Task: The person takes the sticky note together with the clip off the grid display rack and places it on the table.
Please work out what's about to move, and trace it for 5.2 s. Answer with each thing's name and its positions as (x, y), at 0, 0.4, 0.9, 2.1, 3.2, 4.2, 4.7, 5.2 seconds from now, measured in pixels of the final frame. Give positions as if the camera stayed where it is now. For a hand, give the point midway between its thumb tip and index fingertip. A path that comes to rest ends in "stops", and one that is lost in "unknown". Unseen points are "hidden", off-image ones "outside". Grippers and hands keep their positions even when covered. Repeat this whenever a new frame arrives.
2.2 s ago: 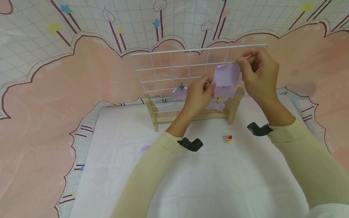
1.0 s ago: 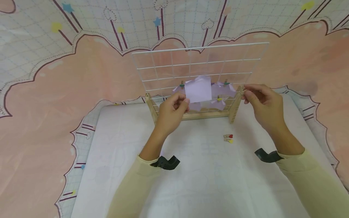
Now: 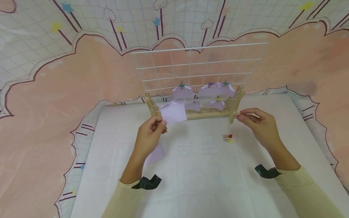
lilac sticky note: (173, 112) (169, 121) (164, 128) (157, 150) (155, 154) (156, 153) (159, 152) (159, 152)
wooden clip with orange decoration: (236, 115) (236, 119) (234, 123) (227, 129) stops
left hand: (163, 123) (158, 131) (153, 137) (145, 157) (143, 163) (143, 163) (143, 162) (148, 153)
right hand: (236, 115) (235, 120) (234, 123) (226, 128) (226, 129) (225, 129) (226, 129) (228, 125)

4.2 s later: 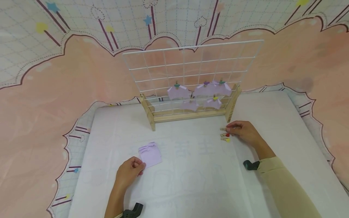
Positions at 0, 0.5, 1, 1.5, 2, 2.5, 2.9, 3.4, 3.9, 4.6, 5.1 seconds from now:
left hand: (140, 164) (140, 164) (144, 154) (149, 133) (154, 118) (158, 105) (162, 97) (167, 94) stops
right hand: (222, 128) (223, 128) (225, 124) (222, 121) (216, 114) (206, 104) (194, 96) (176, 87) (172, 82) (171, 83) (171, 85)

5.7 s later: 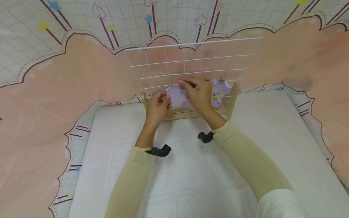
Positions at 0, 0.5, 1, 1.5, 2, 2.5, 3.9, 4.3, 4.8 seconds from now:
lilac sticky note: (176, 95) (176, 98) (176, 101) (175, 107) (165, 119) (155, 132) (151, 155) stops
wooden clip with green decoration: (181, 84) (183, 86) (186, 92) (195, 100) (203, 110) (210, 119) (226, 135) (227, 137) (229, 141)
left hand: (166, 96) (164, 100) (164, 104) (162, 110) (153, 123) (144, 136) (139, 159) (140, 163) (140, 163)
right hand: (175, 81) (180, 82) (184, 93) (194, 102) (202, 110) (208, 120) (226, 135) (227, 140) (228, 142)

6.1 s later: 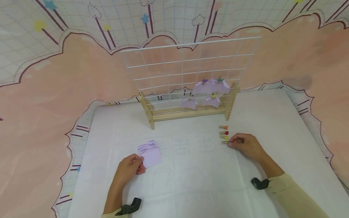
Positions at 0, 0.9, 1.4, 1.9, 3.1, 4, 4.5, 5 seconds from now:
left hand: (139, 160) (138, 159) (134, 152) (139, 145) (151, 134) (160, 129) (166, 124) (170, 118)
right hand: (225, 144) (225, 143) (226, 139) (226, 134) (222, 127) (217, 117) (214, 111) (214, 106)

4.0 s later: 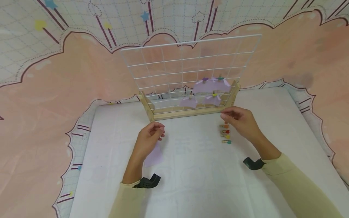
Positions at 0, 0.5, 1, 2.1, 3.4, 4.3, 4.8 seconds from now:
left hand: (160, 128) (166, 123) (170, 117) (179, 106) (188, 94) (192, 91) (194, 92)
right hand: (217, 116) (215, 110) (215, 104) (209, 95) (200, 82) (199, 78) (199, 79)

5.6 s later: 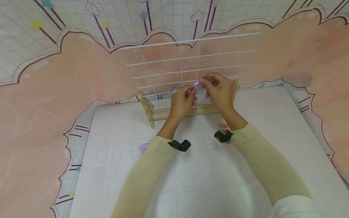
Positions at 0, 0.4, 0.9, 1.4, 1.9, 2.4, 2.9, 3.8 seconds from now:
lilac sticky note: (199, 87) (200, 89) (201, 92) (199, 93) (196, 94) (193, 94) (183, 97) (173, 110)
wooden clip with purple decoration: (203, 79) (203, 79) (206, 80) (207, 82) (206, 85) (207, 90) (211, 98) (221, 112)
left hand: (191, 90) (191, 91) (189, 94) (187, 96) (184, 98) (179, 99) (171, 103) (161, 115)
right hand: (198, 79) (198, 78) (201, 77) (203, 80) (202, 84) (206, 91) (210, 99) (220, 114)

